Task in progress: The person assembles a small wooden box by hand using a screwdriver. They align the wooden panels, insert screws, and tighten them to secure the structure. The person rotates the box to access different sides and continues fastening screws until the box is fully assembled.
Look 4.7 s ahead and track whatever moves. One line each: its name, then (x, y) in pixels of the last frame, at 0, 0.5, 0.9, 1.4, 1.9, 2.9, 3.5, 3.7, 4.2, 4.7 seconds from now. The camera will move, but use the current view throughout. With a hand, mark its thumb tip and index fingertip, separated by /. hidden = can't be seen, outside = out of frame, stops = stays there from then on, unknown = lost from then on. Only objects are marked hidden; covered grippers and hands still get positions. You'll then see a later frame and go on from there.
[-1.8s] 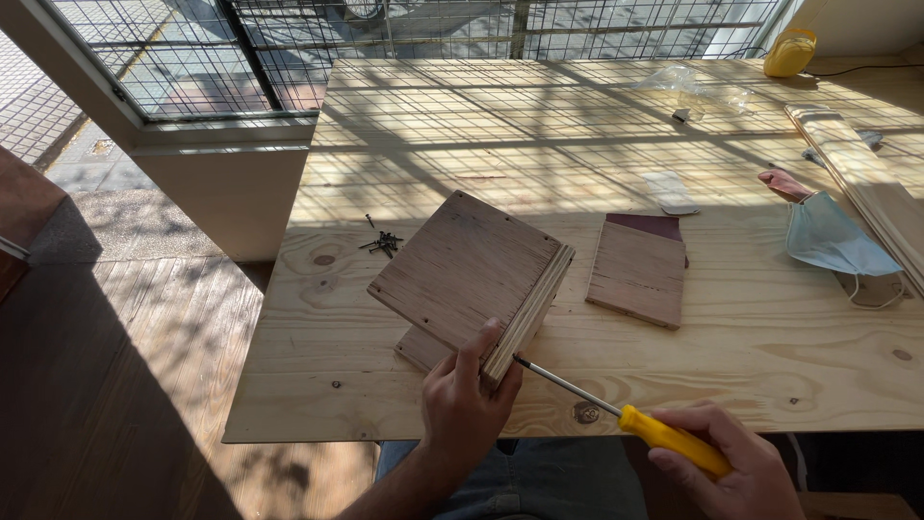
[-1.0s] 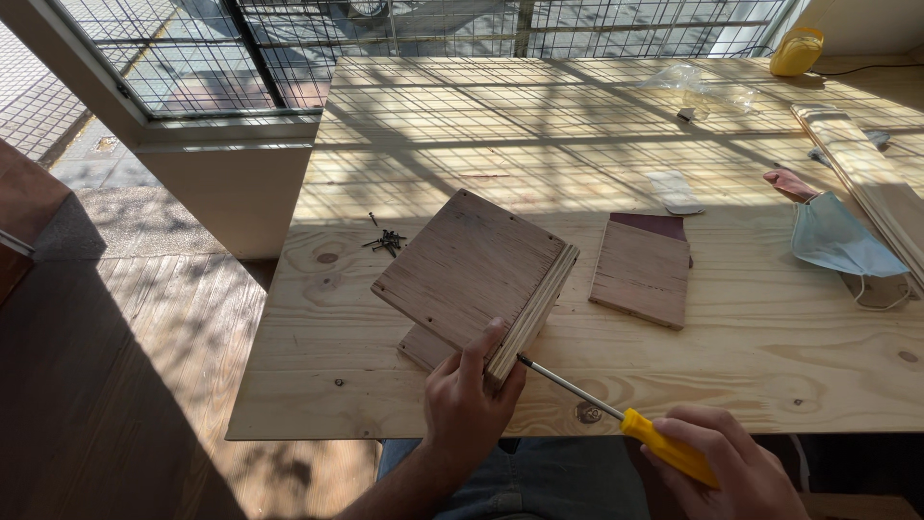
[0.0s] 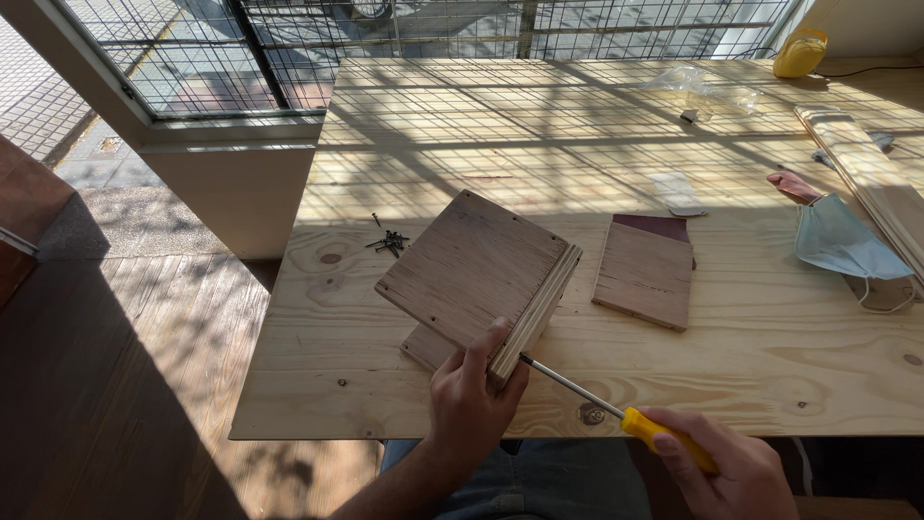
yellow-handled screwdriver: (631, 420) (624, 427) (622, 424) (620, 426) (620, 433) (619, 310) (607, 334) (600, 340) (607, 306) (586, 332)
partly assembled plywood box: (476, 286) (477, 287) (477, 286) (478, 285) (477, 286) (481, 279) (504, 293) (505, 296) (499, 294) (498, 291)
left hand: (521, 359)/(503, 327) (520, 362)/(502, 330) (520, 360)/(502, 326) (521, 363)/(501, 328) (522, 372)/(490, 328) (486, 313)/(485, 290) (518, 319)/(519, 291) (517, 327)/(518, 300) (391, 286)/(407, 285) (412, 294)/(432, 292)
right hand: (662, 440)/(646, 413) (650, 444)/(636, 436) (628, 454)/(634, 423) (621, 457)/(629, 424) (631, 439)/(608, 439) (585, 309)/(595, 279) (580, 336)/(581, 316) (576, 346)/(573, 326) (593, 307)/(585, 296) (587, 314)/(568, 310)

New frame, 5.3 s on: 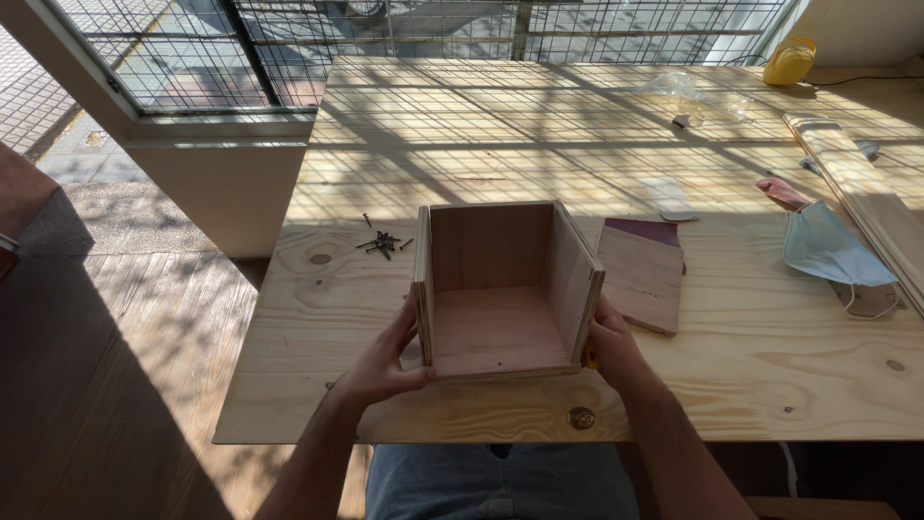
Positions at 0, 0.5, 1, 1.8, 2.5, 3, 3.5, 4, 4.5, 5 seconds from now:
yellow-handled screwdriver: (591, 355) (595, 315) (686, 295) (703, 353) (791, 434) (670, 411) (606, 340) (590, 337) stops
square plywood panel: (637, 279) (637, 279) (638, 275) (636, 337) (717, 387) (582, 389) (521, 354) (511, 349) stops
left hand: (449, 372)/(422, 276) (435, 378)/(414, 288) (530, 424)/(537, 404) (646, 437)/(590, 363) (629, 465)/(599, 371) (507, 421)/(500, 402) (469, 368)/(450, 341) (459, 354)/(453, 320) (458, 356)/(449, 332) (453, 358)/(456, 322)
right hand: (578, 320)/(567, 298) (579, 311)/(577, 299) (634, 290)/(678, 312) (658, 354)/(687, 343) (734, 414)/(773, 441) (625, 397)/(634, 380) (565, 345)/(566, 322) (561, 344)/(555, 324) stops

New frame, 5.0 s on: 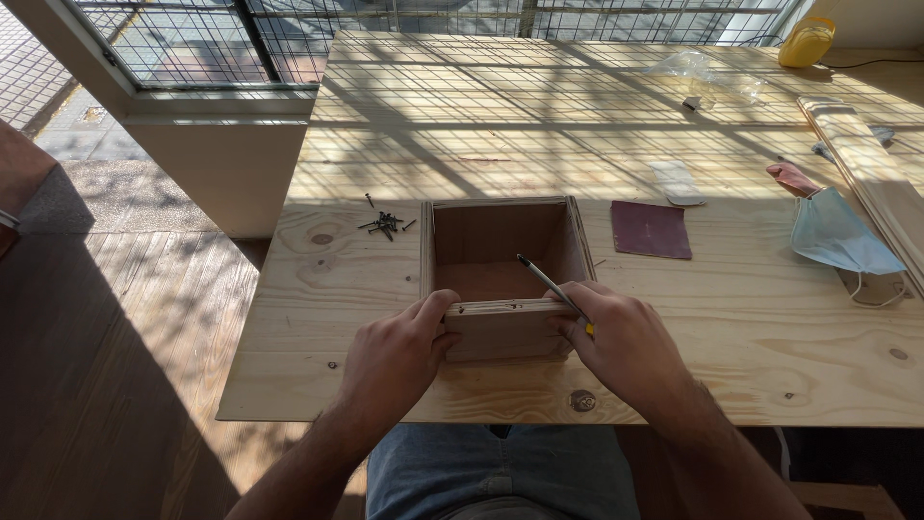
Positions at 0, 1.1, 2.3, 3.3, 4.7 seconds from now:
yellow-handled screwdriver: (583, 319) (598, 319) (643, 273) (592, 322) (613, 346)
square plywood panel: (510, 329) (518, 359) (515, 296) (511, 335) (507, 335)
left hand: (450, 338)/(454, 303) (493, 362)/(482, 343) (474, 318)/(452, 236) (460, 345)/(457, 319) (459, 377)/(405, 294)
right hand: (558, 321)/(550, 301) (538, 342)/(540, 299) (593, 280)/(601, 240) (577, 331)/(548, 304) (565, 357)/(591, 293)

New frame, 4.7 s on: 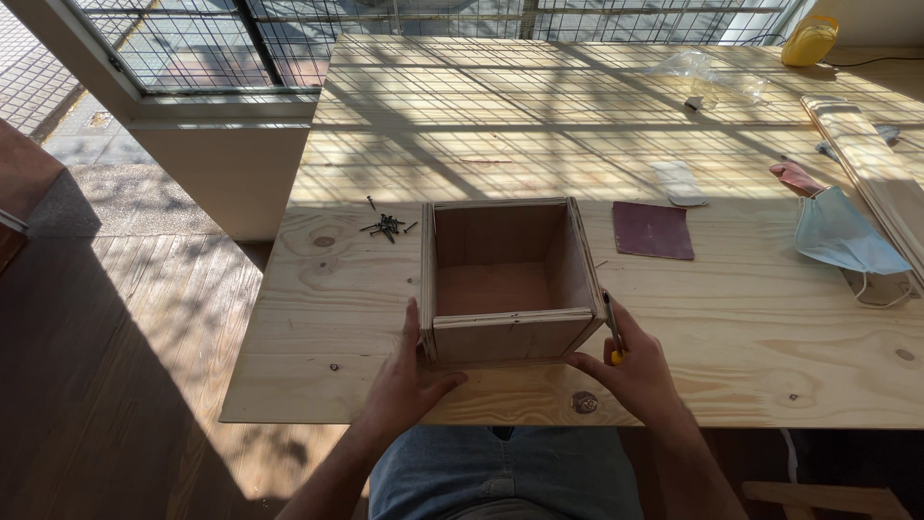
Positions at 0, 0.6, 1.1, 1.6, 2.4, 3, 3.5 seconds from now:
yellow-handled screwdriver: (616, 347) (650, 360) (604, 322) (596, 333) (654, 325) (641, 211) (637, 209)
partly assembled plywood box: (505, 280) (505, 280) (505, 281) (499, 291) (523, 325) (543, 277) (552, 284)
square plywood panel: (510, 337) (510, 337) (510, 338) (500, 345) (533, 360) (542, 248) (552, 248)
left hand: (462, 378)/(408, 296) (458, 380)/(395, 308) (447, 371)/(424, 341) (456, 387)/(416, 349) (471, 411)/(409, 370) (510, 330)/(466, 252) (494, 287)/(482, 244)
right hand: (568, 358)/(595, 294) (596, 346)/(620, 311) (579, 324)/(575, 312) (571, 334)/(572, 321) (622, 317)/(615, 313) (597, 196)/(598, 207) (598, 203)/(593, 211)

